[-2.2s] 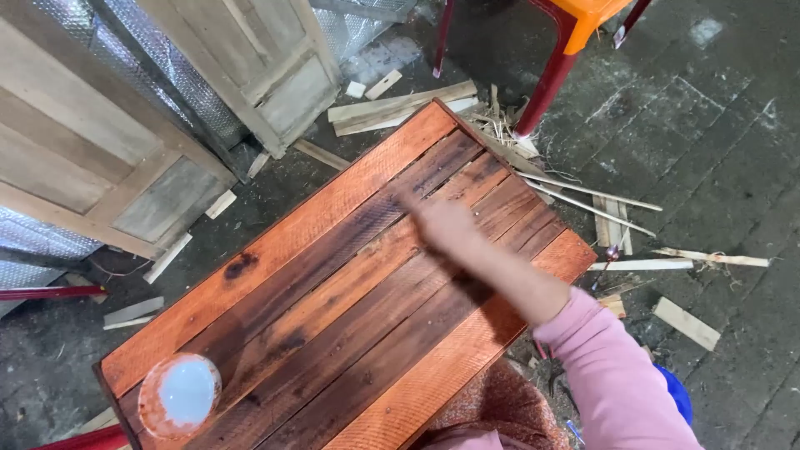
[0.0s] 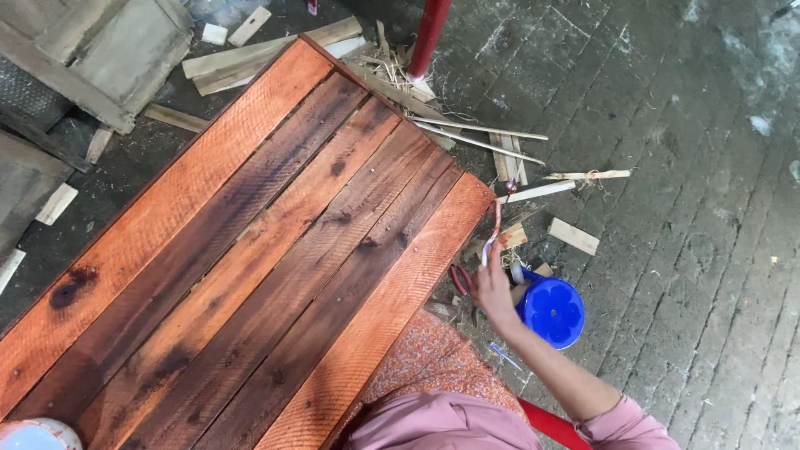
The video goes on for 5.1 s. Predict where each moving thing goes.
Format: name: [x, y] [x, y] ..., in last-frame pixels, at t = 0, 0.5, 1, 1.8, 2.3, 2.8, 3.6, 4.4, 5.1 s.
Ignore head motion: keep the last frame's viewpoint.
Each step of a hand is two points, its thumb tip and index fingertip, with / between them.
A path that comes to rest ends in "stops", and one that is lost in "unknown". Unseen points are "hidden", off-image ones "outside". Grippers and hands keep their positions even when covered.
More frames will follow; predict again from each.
stained white toothbrush: [492, 235] [447, 319] [408, 339] [416, 294] [381, 319] [363, 327] [355, 400] outside outside
right hand: [481, 271]/[495, 243] [458, 346]/[454, 319] [452, 344]/[430, 330] [449, 304]/[409, 284] [411, 333]/[365, 310] [418, 351]/[366, 329] [413, 387]/[374, 399] outside outside

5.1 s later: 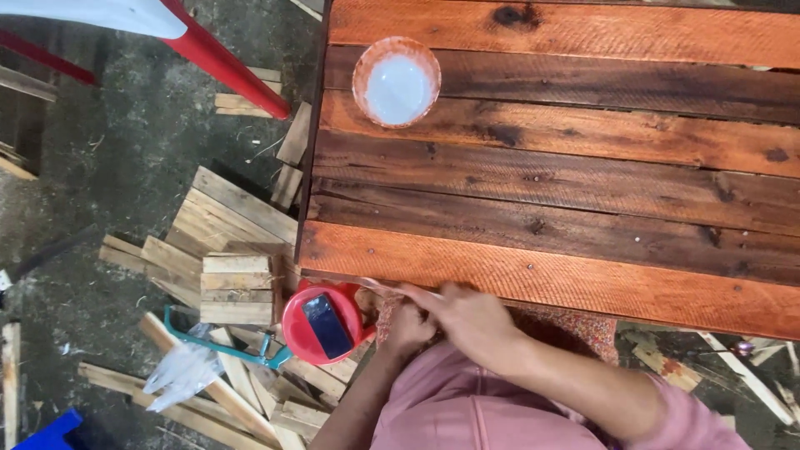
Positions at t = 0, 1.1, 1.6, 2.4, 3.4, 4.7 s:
stained white toothbrush: [395, 291] [624, 240] [712, 170] [439, 230] [354, 159] [471, 134]
left hand: [436, 305]/[435, 314] [444, 301]/[443, 309] [449, 307]/[450, 307] [441, 237]/[455, 229] [358, 194]/[354, 178] [463, 168]/[462, 147]
right hand: [453, 310]/[402, 286] [619, 265]/[618, 228] [710, 207]/[699, 200] [482, 283]/[484, 233] [537, 323]/[538, 317] [526, 315]/[531, 325]

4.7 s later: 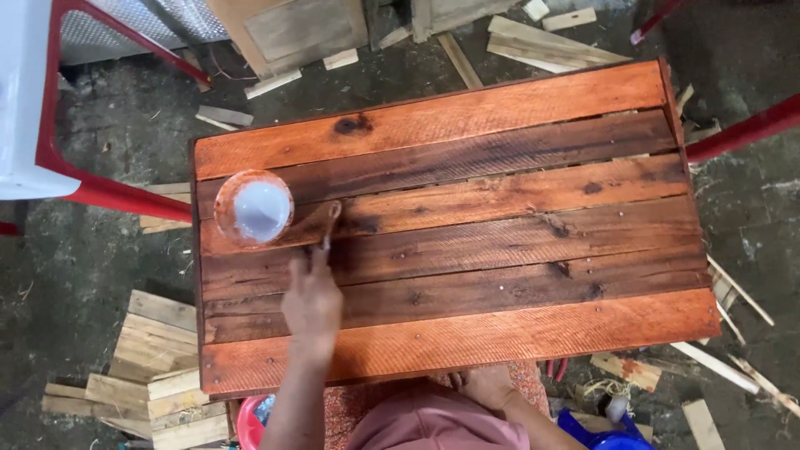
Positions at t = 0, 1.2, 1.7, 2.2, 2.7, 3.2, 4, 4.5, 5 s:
stained white toothbrush: [328, 239] [391, 201] [417, 251] [403, 292] [240, 307] [199, 357] [210, 353] [196, 374] [190, 397]
left hand: [327, 271]/[324, 251] [381, 227]/[386, 213] [391, 284]/[413, 246] [372, 326]/[383, 293] [242, 343]/[244, 318] [205, 389]/[203, 370] [223, 388]/[232, 355] [193, 407]/[198, 375] [194, 425]/[193, 418]
right hand: [454, 370]/[462, 379] [448, 371]/[463, 386] [447, 374]/[462, 386] [454, 372]/[459, 376] [460, 373]/[466, 369] [463, 376]/[480, 382] [464, 373]/[483, 377] [473, 380]/[477, 376] [471, 372]/[493, 381]

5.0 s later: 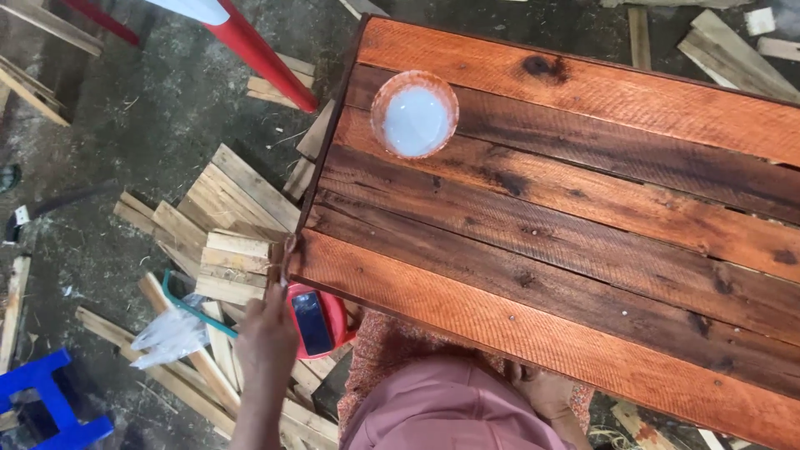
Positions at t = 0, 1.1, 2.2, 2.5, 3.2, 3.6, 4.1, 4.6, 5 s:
stained white toothbrush: [284, 274] [392, 322] [615, 337] [649, 342] [589, 350] [544, 344] [653, 328] [698, 320] [559, 270]
left hand: [280, 300]/[279, 293] [392, 352]/[400, 328] [431, 349]/[438, 344] [477, 359]/[476, 353] [508, 381]/[509, 385] [534, 321]/[544, 316] [504, 295]/[525, 292] [511, 290]/[499, 238] [439, 347]/[437, 352]
right hand: [512, 368]/[529, 386] [513, 386]/[506, 372] [632, 387]/[623, 358] [659, 398]/[652, 363] [593, 405]/[603, 377] [557, 401]/[561, 370] [640, 381]/[647, 351] [679, 371]/[695, 341] [572, 327]/[567, 267]

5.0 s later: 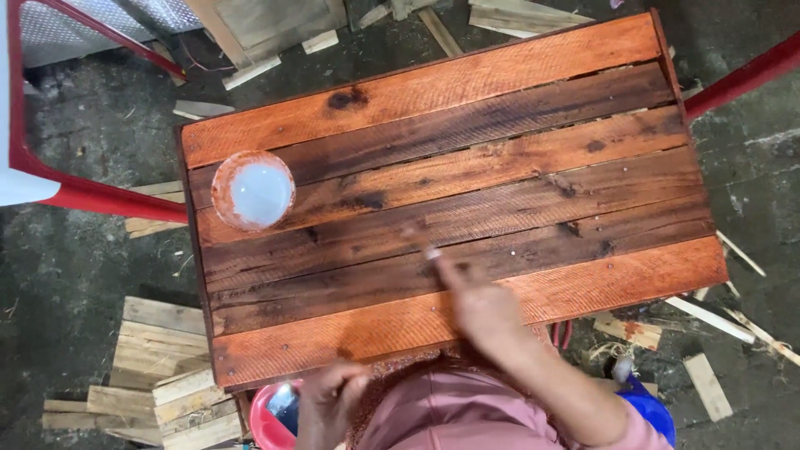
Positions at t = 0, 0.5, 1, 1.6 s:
stained white toothbrush: [431, 252] [623, 191] [354, 237] [599, 149]
left hand: [366, 376]/[369, 381] [382, 374]/[376, 385] [372, 364]/[374, 383] [370, 358]/[374, 389]
right hand: [468, 292]/[433, 248] [628, 238]/[628, 208] [403, 261]/[367, 232] [581, 191]/[597, 173]

